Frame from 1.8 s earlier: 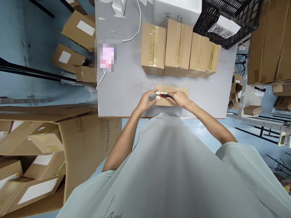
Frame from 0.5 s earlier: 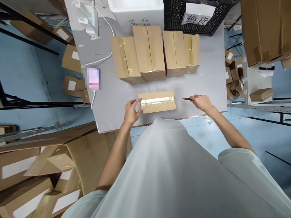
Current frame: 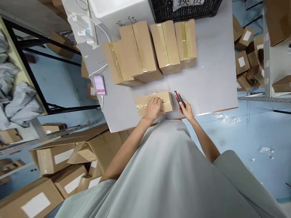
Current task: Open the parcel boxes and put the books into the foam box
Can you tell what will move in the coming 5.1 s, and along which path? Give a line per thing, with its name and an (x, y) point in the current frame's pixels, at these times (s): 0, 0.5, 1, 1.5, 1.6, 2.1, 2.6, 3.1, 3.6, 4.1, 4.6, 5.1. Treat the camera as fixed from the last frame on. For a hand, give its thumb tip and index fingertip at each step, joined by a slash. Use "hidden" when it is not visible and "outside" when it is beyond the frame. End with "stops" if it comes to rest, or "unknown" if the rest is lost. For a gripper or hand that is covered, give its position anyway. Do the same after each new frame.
small cardboard parcel box: (154, 104) (153, 104) (153, 105) (154, 104) (154, 105) (154, 105) (154, 105) (152, 105) (152, 103) (155, 105) (136, 107) (137, 105)
red and black utility knife: (180, 101) (178, 106) (176, 105) (180, 114) (181, 116) (171, 92) (169, 89) (166, 90) (165, 87) (178, 112) (149, 88) (164, 108)
left hand: (163, 112)/(163, 103) (163, 111)/(161, 104) (163, 113)/(162, 104) (163, 113)/(162, 104) (163, 113)/(162, 104) (164, 113)/(165, 105) (165, 113)/(168, 105) (162, 111)/(165, 105) (162, 112)/(163, 103) (143, 107)/(141, 97) (147, 122)/(140, 109) (150, 114)/(147, 95)
right hand: (179, 101)/(177, 103) (177, 106)/(174, 107) (176, 106)/(173, 106) (180, 114)/(176, 114) (181, 116)/(178, 116) (168, 99)/(168, 94) (167, 102)/(166, 93) (166, 101)/(165, 92) (168, 96)/(164, 92) (174, 109)/(175, 106) (144, 94)/(146, 86) (162, 110)/(162, 105)

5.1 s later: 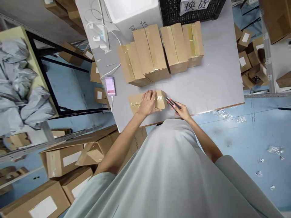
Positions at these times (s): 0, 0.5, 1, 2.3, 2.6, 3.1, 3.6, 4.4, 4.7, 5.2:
red and black utility knife: (174, 104) (174, 100) (173, 99) (171, 99) (171, 100) (169, 99) (172, 105) (172, 104) (172, 106) (173, 110)
left hand: (160, 111)/(157, 92) (155, 100)/(155, 91) (153, 102)/(154, 90) (154, 103)/(154, 93) (155, 103)/(154, 93) (155, 103)/(154, 93) (155, 105)/(156, 96) (163, 111)/(161, 105) (162, 113)/(158, 105) (160, 113)/(157, 107)
right hand: (173, 105)/(171, 101) (171, 103)/(169, 99) (170, 101)/(169, 97) (170, 103)/(168, 100) (169, 102)/(167, 99) (168, 103)/(166, 99) (171, 109)/(169, 105) (171, 108)/(169, 104) (172, 108)/(169, 104) (174, 113)/(171, 109)

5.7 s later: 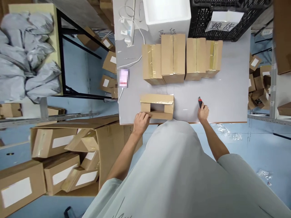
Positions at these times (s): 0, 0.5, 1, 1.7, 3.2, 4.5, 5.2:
small cardboard parcel box: (157, 107) (161, 106) (172, 102) (169, 102) (170, 102) (177, 106) (175, 104)
white foam wrapping sheet: (157, 108) (157, 108) (157, 108) (157, 108) (168, 101) (173, 108) (180, 111)
left hand: (148, 116)/(150, 117) (153, 117)/(156, 119) (166, 115)/(171, 111) (157, 109)/(156, 100) (168, 103)/(164, 95) (172, 102)/(176, 102) (169, 104)/(174, 104)
right hand: (200, 108)/(203, 103) (168, 97)/(168, 96) (180, 87)/(181, 90) (182, 108)/(183, 106) (174, 102)/(179, 98) (178, 105)/(180, 106) (195, 106)/(195, 108)

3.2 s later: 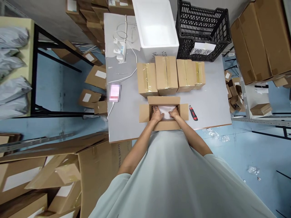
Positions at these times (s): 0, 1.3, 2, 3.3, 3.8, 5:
small cardboard parcel box: (164, 113) (172, 116) (171, 114) (223, 102) stops
white foam wrapping sheet: (165, 112) (172, 118) (184, 120) (197, 108) (173, 114) (161, 114)
book with American flag cover: hidden hidden hidden (182, 111) (170, 116) (171, 114)
left hand: (163, 114)/(158, 106) (168, 112)/(171, 112) (167, 115)/(172, 114) (178, 108)/(174, 109) (167, 115)/(167, 115) (166, 118)/(164, 116)
right hand: (169, 112)/(173, 108) (174, 115)/(176, 115) (189, 114)/(189, 115) (190, 111)/(185, 110) (168, 120)/(170, 114) (175, 118)/(174, 115)

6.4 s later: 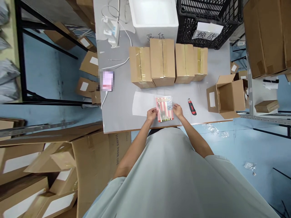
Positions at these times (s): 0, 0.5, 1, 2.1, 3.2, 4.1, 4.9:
white foam wrapping sheet: (153, 107) (151, 104) (154, 105) (163, 103) (186, 104) (226, 97) (222, 100)
book with American flag cover: (165, 109) (170, 109) (172, 107) (146, 108) (150, 108) stops
left hand: (159, 109)/(158, 108) (167, 112)/(165, 106) (166, 106)/(166, 109) (142, 110)/(142, 111) (178, 107)/(177, 97) (221, 101)/(219, 96) (144, 112)/(142, 110)
right hand: (172, 107)/(171, 105) (169, 108)/(169, 108) (178, 106)/(177, 108) (165, 108)/(174, 103) (194, 109)/(193, 106) (223, 98)/(224, 92) (162, 111)/(163, 110)

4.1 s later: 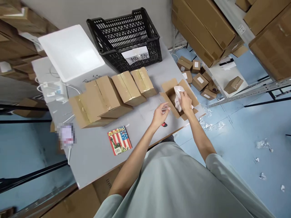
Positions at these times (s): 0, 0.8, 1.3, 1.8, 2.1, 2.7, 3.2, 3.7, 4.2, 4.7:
white foam wrapping sheet: (180, 98) (172, 105) stops
book with American flag cover: (120, 140) (123, 139) (120, 142) (99, 147) (93, 145) (108, 143) (108, 144) (98, 144) (107, 145) (103, 142)
left hand: (170, 108)/(168, 103) (115, 147)/(112, 146) (111, 148)/(114, 147) (69, 165)/(91, 153) (72, 160)/(87, 151) (85, 153)/(95, 143) (83, 157)/(96, 148) (73, 159)/(86, 149) (82, 149)/(101, 142) (73, 154)/(92, 144)
right hand: (180, 100)/(179, 94) (127, 140)/(129, 139) (121, 142)/(125, 140) (96, 154)/(108, 142) (99, 148)/(110, 133) (100, 141)/(111, 139) (103, 144)/(110, 139) (93, 144)/(104, 137) (92, 156)/(103, 155) (101, 145)/(114, 137)

